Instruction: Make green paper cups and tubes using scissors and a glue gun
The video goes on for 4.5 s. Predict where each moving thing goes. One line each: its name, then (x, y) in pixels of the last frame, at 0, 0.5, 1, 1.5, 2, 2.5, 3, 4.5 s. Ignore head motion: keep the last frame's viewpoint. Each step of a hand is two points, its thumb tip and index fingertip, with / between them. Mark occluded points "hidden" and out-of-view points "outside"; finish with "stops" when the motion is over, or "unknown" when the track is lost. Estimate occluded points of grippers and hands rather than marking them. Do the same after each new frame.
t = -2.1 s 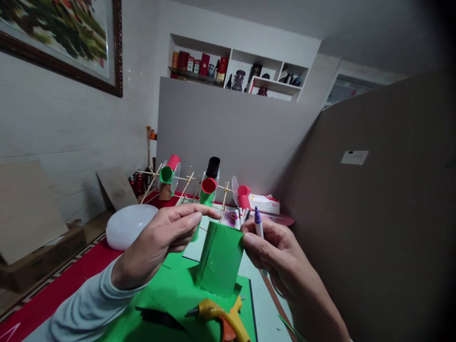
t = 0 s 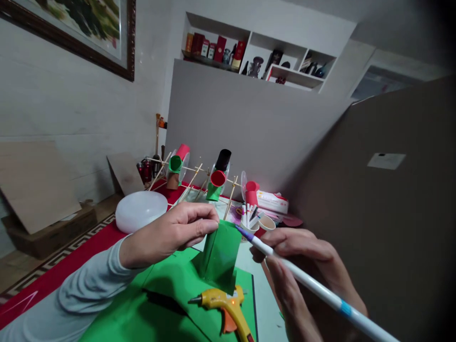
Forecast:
green paper tube with square base: (221, 255) (223, 259) (224, 259) (223, 260) (223, 261) (223, 262) (223, 263) (220, 269)
white marker with purple tip: (313, 287) (298, 283) (298, 283) (297, 288) (301, 289) (307, 291) (313, 295) (326, 308)
left hand: (224, 220)/(213, 234) (230, 225)/(215, 241) (231, 228)/(214, 243) (232, 227)/(216, 242) (231, 228)/(218, 243) (230, 228)/(216, 244) (228, 226)/(213, 241) (223, 225)/(211, 240)
right hand: (272, 250)/(276, 256) (253, 253)/(262, 259) (252, 254)/(262, 259) (250, 257)/(262, 265) (253, 258)/(265, 264) (254, 257)/(267, 264) (259, 258)/(270, 266) (266, 265)/(278, 279)

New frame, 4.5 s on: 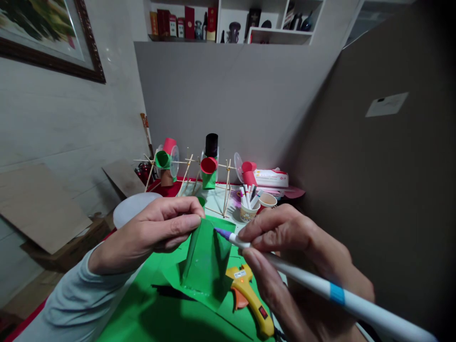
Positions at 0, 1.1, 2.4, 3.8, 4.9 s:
green paper tube with square base: (207, 258) (204, 260) (205, 239) (204, 246) (203, 249)
white marker with purple tip: (315, 284) (327, 284) (277, 256) (302, 255) (278, 247)
left hand: (204, 213)/(196, 230) (202, 212)/(194, 228) (189, 187)/(204, 192) (207, 220)/(199, 226) (204, 223)/(199, 229)
right hand: (250, 247)/(259, 261) (255, 250)/(268, 263) (229, 236)/(233, 247) (256, 233)/(240, 231) (237, 234)/(234, 240)

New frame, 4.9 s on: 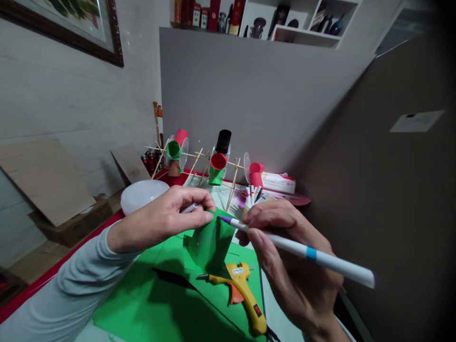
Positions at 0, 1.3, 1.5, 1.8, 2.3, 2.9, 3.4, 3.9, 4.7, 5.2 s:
white marker with purple tip: (294, 248) (303, 254) (305, 253) (306, 255) (309, 255) (318, 259) (290, 233) (281, 236) (269, 239) (328, 219)
small marker cap: (190, 209) (190, 207) (190, 207) (191, 205) (191, 204) (193, 204) (194, 200) (193, 206) (192, 215) (191, 208)
left hand: (215, 215)/(210, 220) (217, 213)/(210, 219) (217, 214)/(208, 220) (215, 212)/(208, 219) (216, 211)/(207, 217) (215, 213)/(205, 216) (210, 208)/(203, 210) (212, 188)/(218, 189) (220, 221)/(222, 223) (220, 211)/(210, 218)
right hand: (250, 230)/(250, 235) (255, 236)/(254, 242) (254, 235)/(256, 241) (256, 236)/(259, 242) (254, 235)/(258, 241) (259, 237)/(264, 241) (262, 218)/(249, 212) (245, 226)/(249, 239) (234, 233)/(237, 241) (287, 202)/(270, 199)

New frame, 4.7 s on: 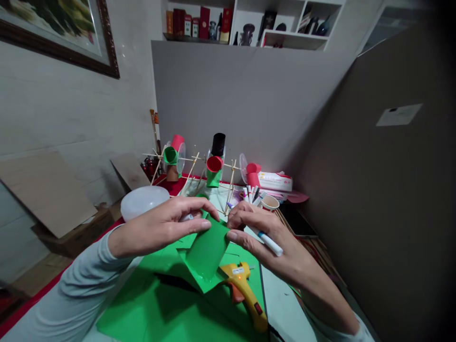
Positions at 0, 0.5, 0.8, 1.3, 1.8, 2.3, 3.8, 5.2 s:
green paper tube with square base: (208, 249) (209, 239) (209, 240) (208, 246) (209, 248) (208, 248) (206, 247) (203, 248)
white marker with purple tip: (261, 236) (309, 212) (295, 230) (284, 233) (281, 232) (284, 232) (290, 235) (257, 237)
left hand: (214, 222)/(218, 223) (214, 212)/(205, 219) (214, 214)/(205, 221) (215, 218)/(207, 224) (215, 217)/(207, 224) (215, 216)/(207, 224) (211, 216)/(202, 223) (213, 218)/(219, 222)
right hand: (227, 232)/(231, 240) (273, 199)/(257, 198) (263, 217)/(254, 222) (252, 222)/(248, 229) (249, 223)/(246, 229) (251, 223)/(250, 230) (254, 224)/(253, 233) (227, 233)/(225, 239)

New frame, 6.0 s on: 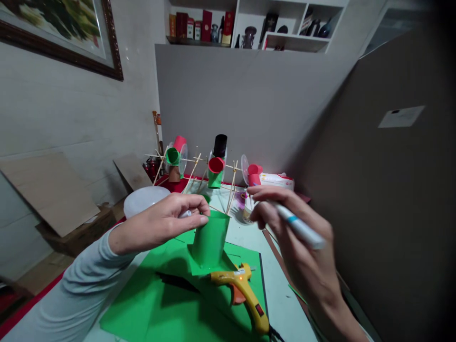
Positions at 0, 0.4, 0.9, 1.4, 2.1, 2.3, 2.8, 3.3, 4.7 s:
green paper tube with square base: (210, 240) (207, 243) (209, 247) (208, 248) (207, 248) (208, 249) (208, 250) (210, 253) (207, 249)
white marker with purple tip: (287, 216) (285, 232) (279, 230) (279, 230) (285, 230) (284, 233) (287, 232) (300, 227) (258, 227)
right hand: (264, 204)/(253, 201) (264, 219)/(256, 227) (255, 221)/(251, 227) (255, 222)/(253, 230) (258, 222)/(257, 230) (258, 223)/(258, 233) (261, 223)/(262, 233) (275, 216)/(271, 222) (237, 221)/(233, 224)

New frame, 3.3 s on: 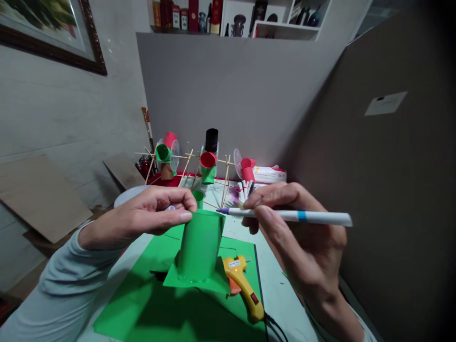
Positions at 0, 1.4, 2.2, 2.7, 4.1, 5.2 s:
green paper tube with square base: (199, 248) (197, 244) (197, 246) (198, 247) (193, 249) (192, 260)
white marker with purple tip: (286, 216) (247, 219) (268, 226) (272, 228) (272, 228) (273, 217)
small marker cap: (170, 208) (176, 215) (174, 211) (174, 211) (173, 212) (165, 207)
left hand: (199, 211)/(191, 219) (202, 218)/(194, 225) (201, 216)/(194, 223) (201, 216)/(195, 223) (200, 217)/(192, 223) (187, 214)/(182, 218)
right hand: (262, 206)/(257, 212) (227, 214)/(222, 218) (243, 219)/(236, 224) (246, 219)/(236, 223) (246, 221)/(241, 229) (247, 211)/(231, 206)

